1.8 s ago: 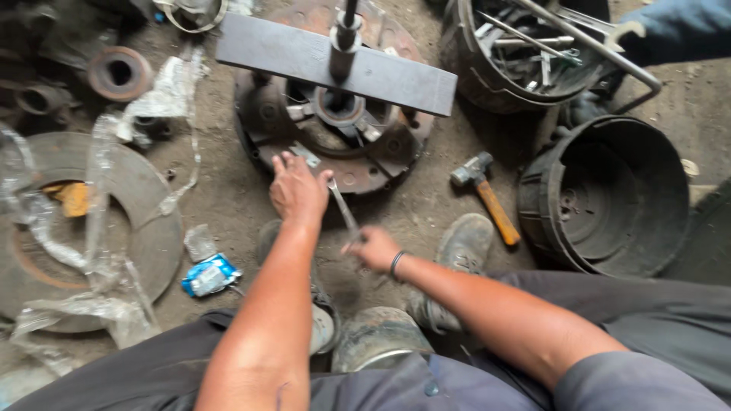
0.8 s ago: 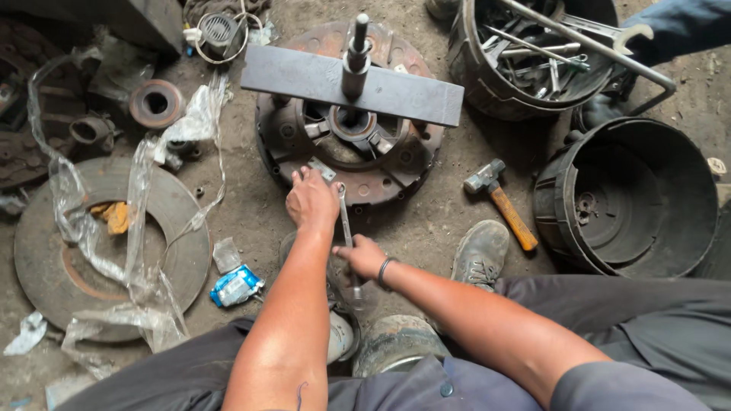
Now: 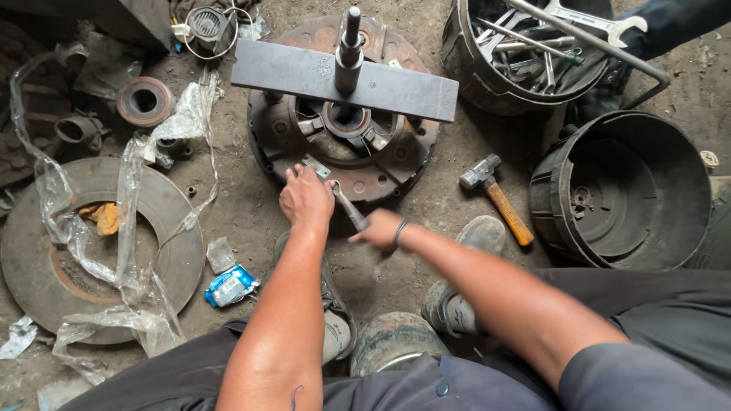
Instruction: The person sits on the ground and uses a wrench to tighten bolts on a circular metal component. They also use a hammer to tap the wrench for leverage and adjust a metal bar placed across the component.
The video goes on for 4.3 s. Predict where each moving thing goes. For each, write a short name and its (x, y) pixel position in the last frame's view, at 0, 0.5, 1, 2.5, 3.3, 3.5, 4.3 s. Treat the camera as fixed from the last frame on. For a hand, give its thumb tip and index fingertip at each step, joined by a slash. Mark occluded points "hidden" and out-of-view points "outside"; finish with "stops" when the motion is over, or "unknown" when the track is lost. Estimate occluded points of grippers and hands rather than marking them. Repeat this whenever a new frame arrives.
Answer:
silver ring wrench: (360, 224) (352, 235) (392, 180) (398, 195) (400, 197) (397, 192) (389, 196)
left hand: (333, 182)/(311, 172) (333, 182)/(310, 173) (323, 172)/(312, 176) (344, 179)/(327, 175) (342, 177)/(328, 176) (343, 181)/(328, 178) (334, 182)/(320, 183)
right hand: (354, 234)/(369, 235) (348, 256)/(356, 252) (405, 187)/(412, 185) (407, 208)/(412, 206) (408, 206)/(412, 203) (403, 202)/(407, 199) (400, 207)/(403, 201)

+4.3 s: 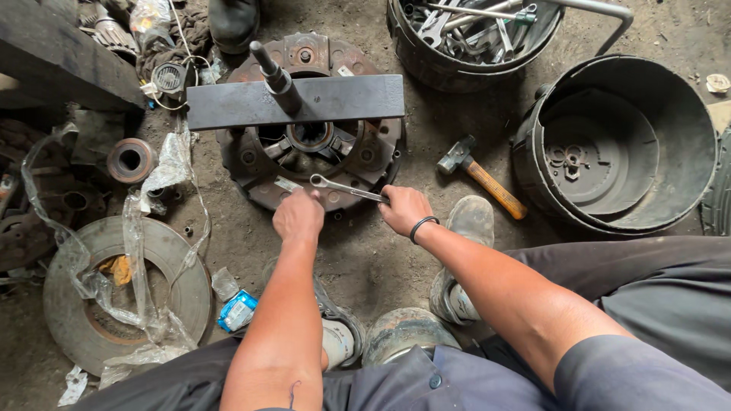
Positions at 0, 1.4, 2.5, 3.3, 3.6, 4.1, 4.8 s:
silver ring wrench: (368, 195) (368, 159) (438, 104) (443, 68) (367, 54) (392, 85) (330, 158)
rusty round clutch pressure plate: (310, 129) (310, 129) (310, 129) (310, 129) (310, 129) (324, 123) (300, 122)
flat steel bar with center screw: (296, 100) (296, 100) (296, 100) (296, 100) (299, 98) (309, 88) (298, 97)
left hand: (314, 193)/(302, 197) (314, 186)/(304, 183) (361, 183)/(361, 183) (290, 140)/(294, 146) (260, 102)/(263, 116) (279, 79)/(278, 86) (260, 90)/(266, 107)
right hand: (381, 204)/(384, 197) (365, 188)/(376, 193) (424, 133)/(426, 140) (437, 91)/(435, 95) (382, 66)/(385, 73) (398, 103)/(404, 114) (342, 175)/(337, 178)

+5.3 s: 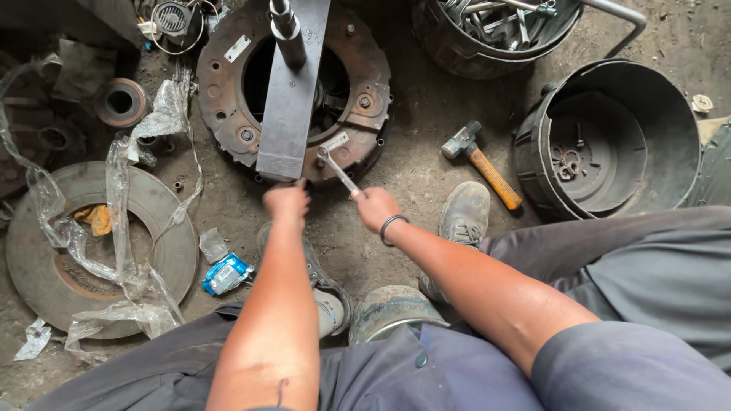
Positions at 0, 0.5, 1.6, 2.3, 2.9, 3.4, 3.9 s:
silver ring wrench: (352, 188) (351, 204) (362, 200) (372, 172) (337, 214) (370, 181) (351, 207)
left hand: (296, 177)/(293, 191) (324, 160)/(314, 195) (314, 164)/(311, 190) (314, 167)/(302, 185) (319, 165)/(314, 196) (318, 162)/(309, 184) (319, 165)/(296, 181)
right hand: (354, 191)/(362, 205) (350, 204)/(354, 224) (360, 280)/(365, 279) (376, 200)/(381, 198) (334, 210)/(338, 226) (359, 190)/(376, 192) (350, 204)/(355, 223)

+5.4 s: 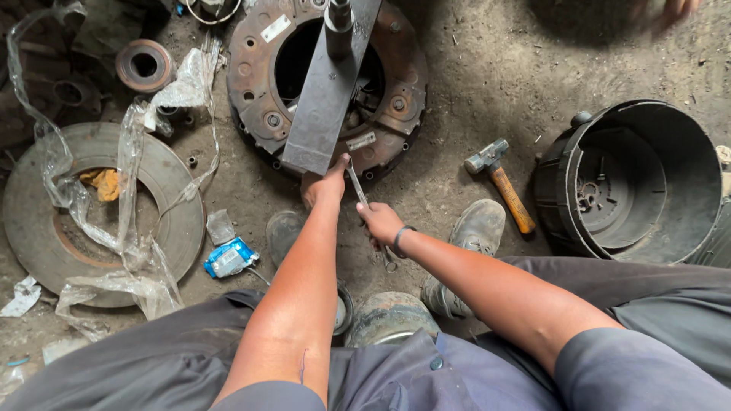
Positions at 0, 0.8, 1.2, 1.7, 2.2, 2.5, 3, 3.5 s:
silver ring wrench: (364, 203) (357, 212) (376, 191) (358, 206) (398, 161) (371, 197) (364, 201) (384, 191)
right hand: (361, 206)/(365, 222) (359, 203)/(356, 222) (368, 197)/(382, 205) (358, 205)/(359, 225) (391, 175)/(404, 174) (364, 198)/(374, 212) (352, 211)/(361, 214) (374, 186)/(390, 189)

